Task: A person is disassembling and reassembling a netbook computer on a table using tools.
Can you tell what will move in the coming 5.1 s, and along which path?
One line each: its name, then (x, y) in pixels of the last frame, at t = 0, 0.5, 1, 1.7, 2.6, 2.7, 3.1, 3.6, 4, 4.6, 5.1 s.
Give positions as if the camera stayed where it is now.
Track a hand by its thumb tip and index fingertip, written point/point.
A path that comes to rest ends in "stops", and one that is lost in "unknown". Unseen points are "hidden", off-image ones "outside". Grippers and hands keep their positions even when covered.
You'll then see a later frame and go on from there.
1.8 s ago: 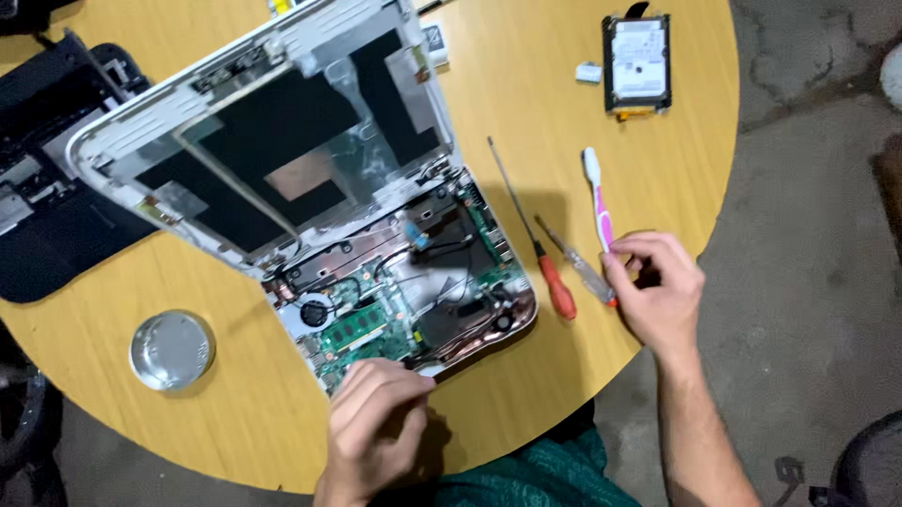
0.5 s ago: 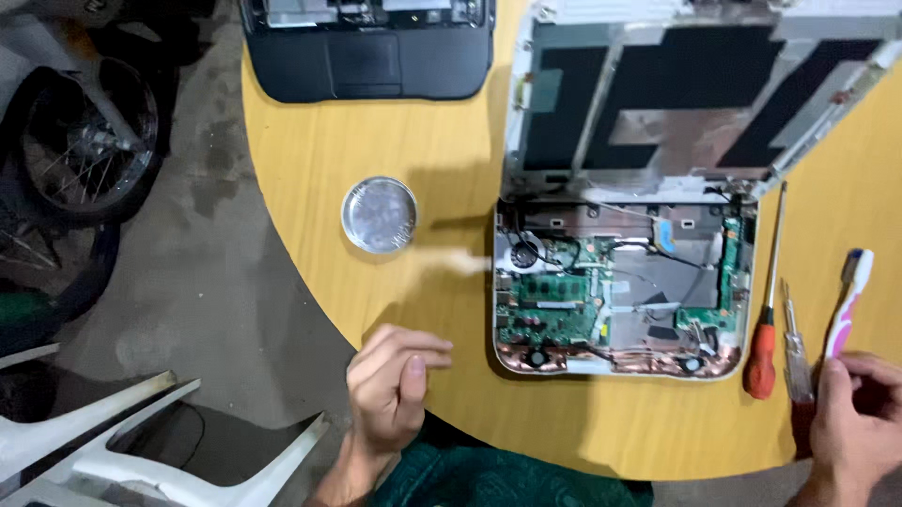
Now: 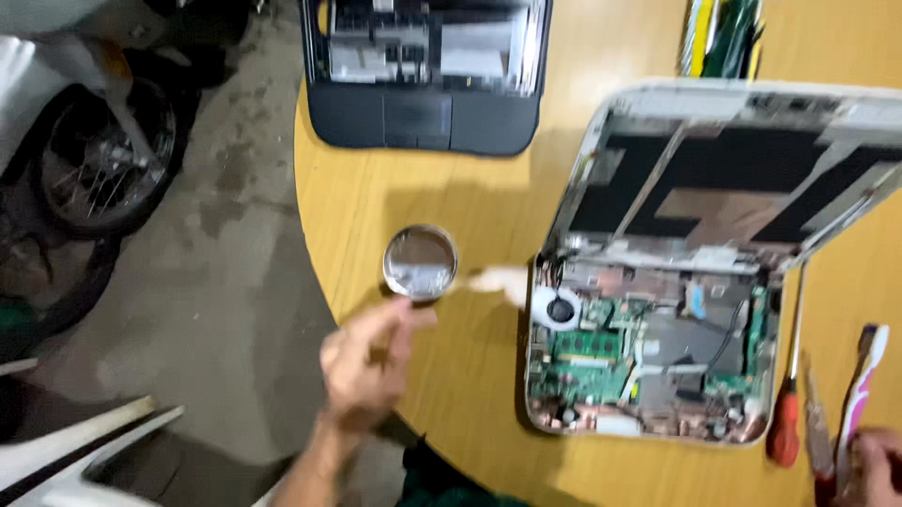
black netbook palmrest cover: (426, 68) (429, 63) (310, 157) (658, 491) (900, 445) (893, 437) (847, 427) (844, 426) stops
left hand: (401, 319)/(408, 301) (390, 163)/(402, 81) (304, 225)/(244, 141) outside (566, 338)/(580, 313) (567, 325)/(581, 305) (559, 319)/(570, 305) (552, 272)/(539, 245) (552, 261)/(542, 245) (558, 263)/(544, 264) (555, 264)/(542, 265)
right hand: (884, 432)/(864, 440) (863, 445)/(879, 428) (875, 457)/(875, 456) outside outside outside outside/(864, 479) outside/(864, 477) outside/(851, 473) stops

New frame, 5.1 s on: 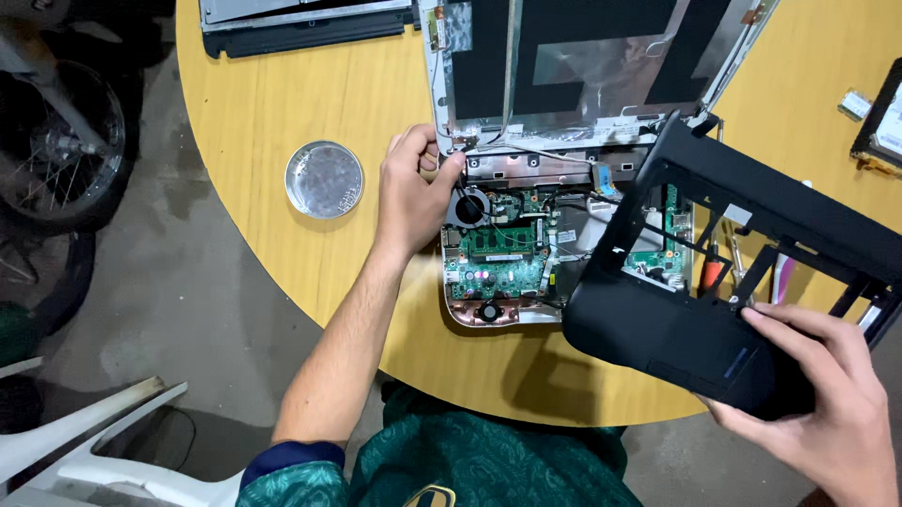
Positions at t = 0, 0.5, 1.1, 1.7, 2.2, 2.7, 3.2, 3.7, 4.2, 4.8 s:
black netbook palmrest cover: (738, 268) (750, 271) (809, 282) (788, 275) (773, 279) outside (895, 127) (853, 140) stops
clear-handled tester screwdriver: (736, 259) (736, 259) (736, 259) (736, 259) (736, 259) (736, 259) (736, 259) (736, 259) (796, 288) (466, 220)
left hand: (458, 156)/(444, 158) (458, 157)/(451, 150) (450, 159)/(457, 133) (460, 162)/(453, 142) (456, 163)/(445, 131) (459, 167)/(455, 148) (462, 157)/(452, 152) (449, 147)/(432, 150) (462, 145)/(430, 115) (450, 169)/(458, 164)
right hand: (710, 389)/(751, 307) (711, 398)/(759, 315) (750, 420)/(825, 346) (740, 411)/(798, 335) (721, 416)/(783, 340) (898, 366)/outside (845, 224)/outside (787, 238)/(859, 202) (780, 302)/(795, 301) (487, 204)/(478, 196)

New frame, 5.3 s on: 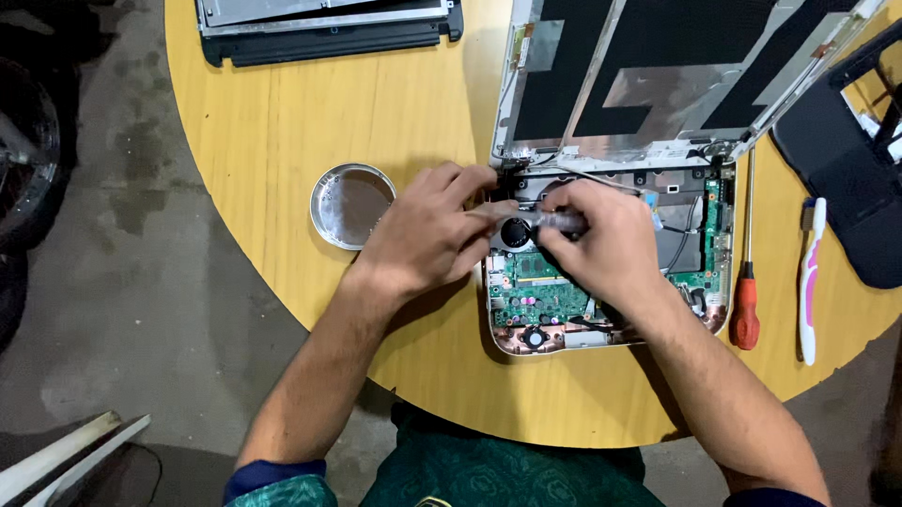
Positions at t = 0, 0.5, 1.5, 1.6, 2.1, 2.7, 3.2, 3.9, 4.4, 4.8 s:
clear-handled tester screwdriver: (543, 218) (539, 245) (516, 242) (521, 243) (542, 258) (582, 243) (578, 239) (573, 213) (587, 227) (582, 225)
left hand: (491, 228)/(503, 215) (489, 233)/(512, 209) (486, 232)/(515, 210) (485, 231)/(514, 212) (485, 211)/(506, 202) (489, 211)/(503, 202) (488, 210)/(503, 201) (491, 210)/(503, 203) (478, 202)/(498, 198) (486, 202)/(501, 203)
right hand: (543, 226)/(545, 212) (547, 238)/(540, 227) (540, 228)/(536, 221) (542, 231)/(538, 220) (560, 265)/(556, 235) (592, 268)/(597, 245) (586, 259)/(594, 240) (577, 210)/(592, 203) (596, 232)/(609, 230) (588, 226)/(605, 227)

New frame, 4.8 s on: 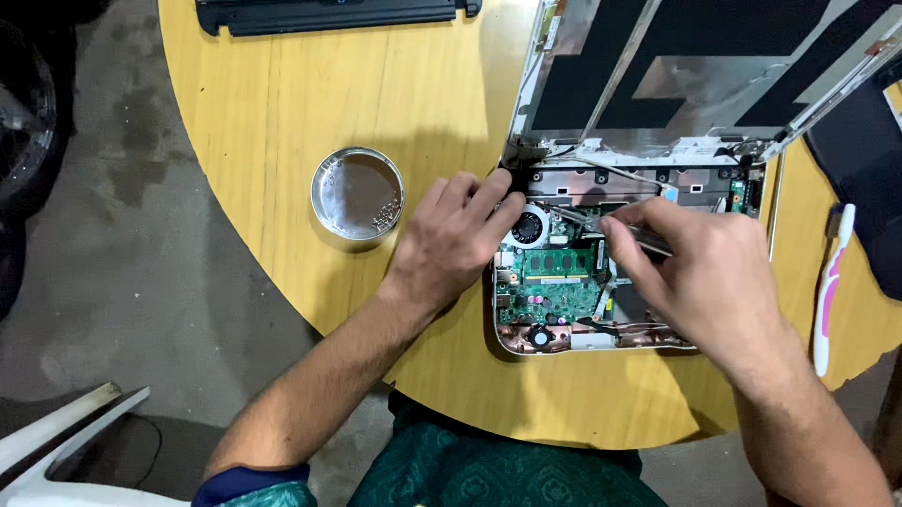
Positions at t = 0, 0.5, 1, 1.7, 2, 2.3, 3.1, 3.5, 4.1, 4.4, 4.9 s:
clear-handled tester screwdriver: (598, 225) (655, 238) (572, 251) (568, 249) (567, 247) (589, 256) stops
left hand: (497, 197)/(513, 199) (493, 202)/(516, 186) (501, 197)/(513, 194) (499, 197)/(515, 195) (498, 194)/(519, 191) (540, 217)/(557, 217) (491, 200)/(520, 184) (480, 198)/(529, 176) (505, 169)/(514, 119) (517, 177)/(517, 124) (519, 176)/(520, 130)
right hand: (605, 227)/(622, 228) (665, 241)/(667, 243) (582, 265)/(577, 227) (585, 262)/(572, 220) (586, 261)/(569, 217) (595, 269)/(571, 223) (594, 272)/(570, 220) stops

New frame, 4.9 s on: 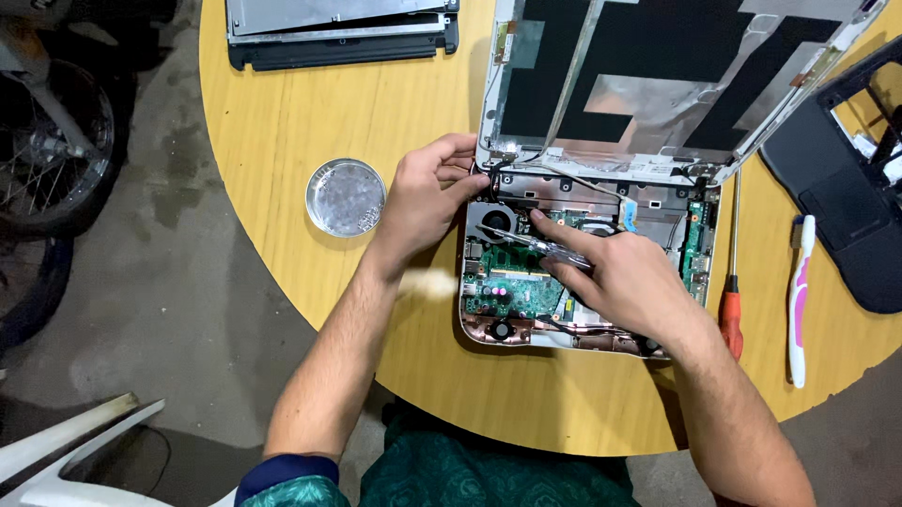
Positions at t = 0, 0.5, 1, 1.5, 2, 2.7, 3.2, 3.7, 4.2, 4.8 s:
clear-handled tester screwdriver: (538, 246) (539, 245) (708, 260) (805, 299) (781, 287) stops
grey display cable with blue-tabbed connector: (600, 190) (600, 190) (600, 190) (600, 190) (600, 190) (600, 190) (581, 176) (553, 120) (561, 146) (568, 171)
left hand: (487, 185)/(487, 144) (493, 189)/(488, 149) (489, 176)/(486, 149) (489, 169)/(481, 144) (490, 167)/(479, 144) (497, 164)/(484, 159) (502, 166)/(488, 147) (501, 164)/(476, 126) (504, 167)/(514, 121) (510, 164)/(531, 133)
right hand: (556, 267)/(537, 220) (556, 267)/(536, 222) (682, 288)/(676, 261) (792, 321)/(818, 318) (758, 321)/(812, 305) (687, 245)/(697, 210) (609, 179)/(618, 179) (552, 129)/(556, 91) (532, 142)/(515, 83) (600, 187)/(609, 156)

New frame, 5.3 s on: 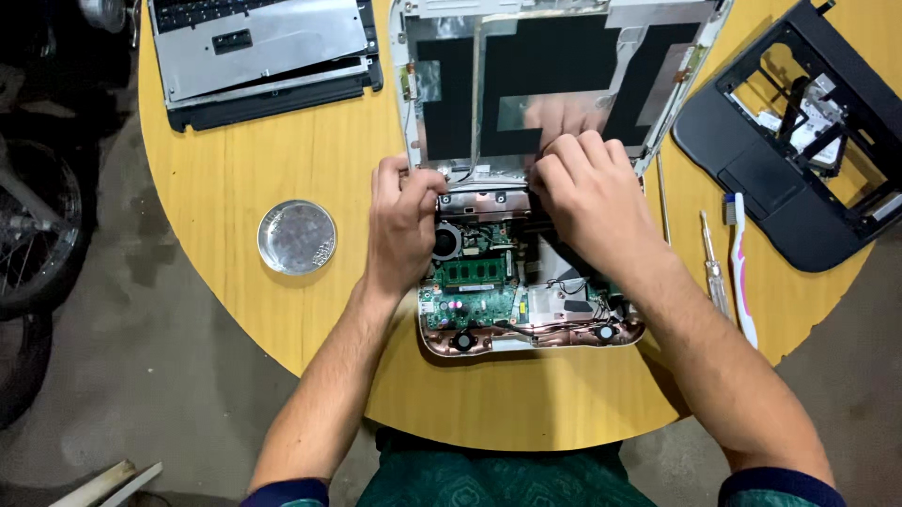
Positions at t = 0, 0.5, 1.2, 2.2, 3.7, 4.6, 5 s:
black netbook palmrest cover: (795, 135) (795, 135) (795, 135) (807, 128) hidden (534, 270) (535, 269)
grey display cable with blue-tabbed connector: (507, 184) (542, 185) (502, 145) (423, 132) stops
left hand: (435, 184)/(442, 187) (421, 194)/(444, 198) (445, 188)/(472, 170) (435, 181)/(444, 135) (412, 205)/(437, 138) (408, 201)/(435, 141) (408, 209)/(433, 142)
right hand: (540, 188)/(550, 181) (574, 213)/(591, 190) (517, 156)/(525, 140) (758, 202)/(798, 162) unknown

